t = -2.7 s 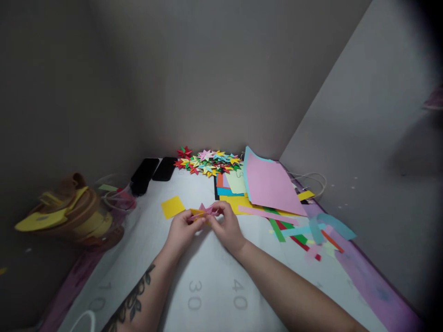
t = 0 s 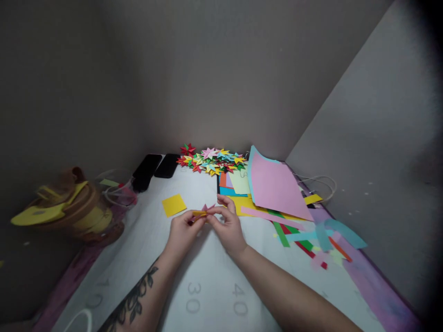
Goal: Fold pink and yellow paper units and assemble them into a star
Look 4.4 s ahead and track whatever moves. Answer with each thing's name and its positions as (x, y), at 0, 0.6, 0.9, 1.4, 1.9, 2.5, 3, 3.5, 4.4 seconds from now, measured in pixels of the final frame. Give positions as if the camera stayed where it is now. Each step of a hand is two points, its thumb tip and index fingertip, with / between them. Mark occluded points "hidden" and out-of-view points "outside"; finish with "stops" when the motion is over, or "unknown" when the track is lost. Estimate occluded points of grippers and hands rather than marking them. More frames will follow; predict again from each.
left hand: (204, 218)/(206, 216) (204, 219)/(208, 216) (204, 219)/(207, 217) (205, 221)/(208, 219) (203, 220)/(206, 218) (203, 219)/(201, 206) (200, 220)/(205, 217) (199, 217)/(201, 218) (202, 221)/(206, 223)

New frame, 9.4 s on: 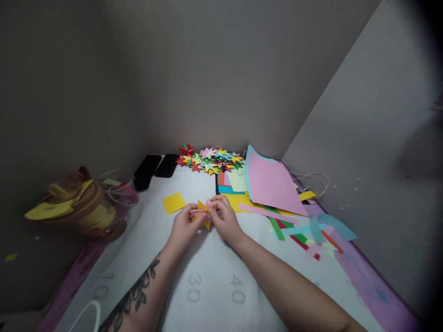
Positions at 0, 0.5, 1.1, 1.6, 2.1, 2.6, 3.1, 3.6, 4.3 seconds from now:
pink and yellow paper star: (204, 213) (203, 214) (202, 221) (203, 213) (204, 216) (212, 214) (198, 221) (204, 219) (193, 153)
left hand: (207, 214)/(203, 211) (205, 213)/(198, 207) (204, 215)/(198, 206) (205, 212)/(198, 206) (205, 212)/(198, 203) (192, 201)/(192, 201) (195, 207)/(186, 200) (199, 210)/(190, 199) (180, 199)/(174, 194)
right hand: (211, 209)/(210, 212) (210, 208)/(218, 200) (207, 214)/(212, 203) (208, 213)/(214, 200) (206, 213)/(211, 201) (215, 205)/(210, 204) (213, 204)/(211, 198) (204, 213)/(206, 202) (204, 162)/(207, 158)

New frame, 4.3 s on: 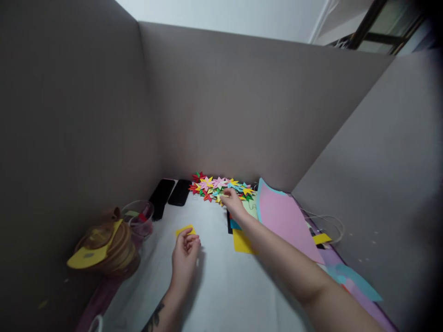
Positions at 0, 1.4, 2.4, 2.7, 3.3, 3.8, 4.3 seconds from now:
small yellow paper square: (185, 231) (193, 226) (184, 227) stops
left hand: (199, 238)/(192, 230) (193, 226)/(187, 212) (262, 226)/(260, 221) (265, 224)/(264, 224) (271, 220)/(264, 220) (268, 220)/(263, 221) (266, 221)/(261, 219)
right hand: (221, 197)/(223, 192) (254, 233)/(248, 229) (269, 223)/(269, 210) (269, 221)/(269, 210) (265, 224)/(266, 211) stops

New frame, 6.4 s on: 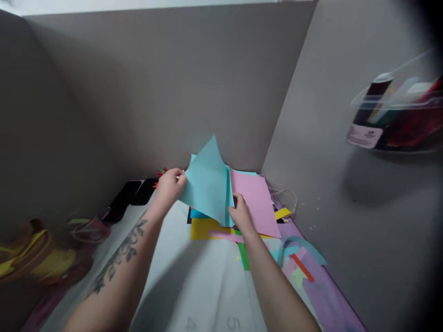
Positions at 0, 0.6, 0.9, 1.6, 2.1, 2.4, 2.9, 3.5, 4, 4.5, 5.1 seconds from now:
small yellow paper square: (146, 227) (146, 227) (146, 227) (146, 227) (146, 227) (146, 227) (146, 227) (146, 227) (146, 227) (132, 225) (113, 230)
light blue paper sheet: (206, 184) (174, 241) (173, 241) (168, 243) (160, 247) (158, 245) (160, 248) (161, 249) (192, 238) (189, 239) (179, 237)
light blue paper sheet: (229, 198) hidden hidden hidden hidden hidden (188, 264) (239, 198) (243, 213) stops
left hand: (183, 179)/(186, 182) (141, 251)/(143, 252) (153, 239)/(152, 232) (149, 239)/(146, 231) (166, 241)/(172, 233) (169, 238)/(175, 243) (170, 242)/(165, 251) (145, 237)/(145, 242) (167, 253)/(177, 239) (145, 238)/(149, 232) (163, 261)/(170, 245)
right hand: (232, 207)/(232, 194) (201, 225)/(200, 213) unknown

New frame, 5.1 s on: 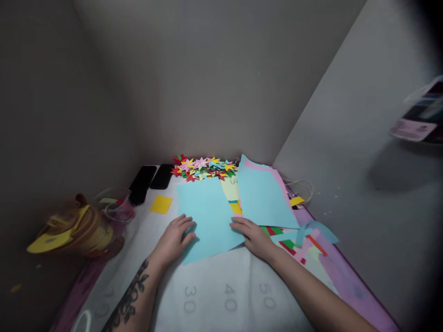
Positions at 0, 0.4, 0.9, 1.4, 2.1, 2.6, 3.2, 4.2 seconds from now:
light blue paper sheet: (208, 218) (204, 224) (191, 227) (190, 220) (189, 218) (191, 225) (190, 221) (190, 220)
left hand: (196, 238)/(199, 225) (178, 265)/(192, 250) (160, 265)/(175, 258) (166, 261)/(165, 267) (167, 250)/(164, 260) (166, 263)/(167, 260) (163, 255)/(162, 264) (163, 256)/(161, 267)
right hand: (244, 236)/(230, 227) (238, 250)/(224, 245) (234, 250)/(214, 244) (224, 239)/(221, 242) (219, 225)/(225, 234) (226, 237)/(221, 238) (223, 231)/(225, 239) (225, 232)/(226, 240)

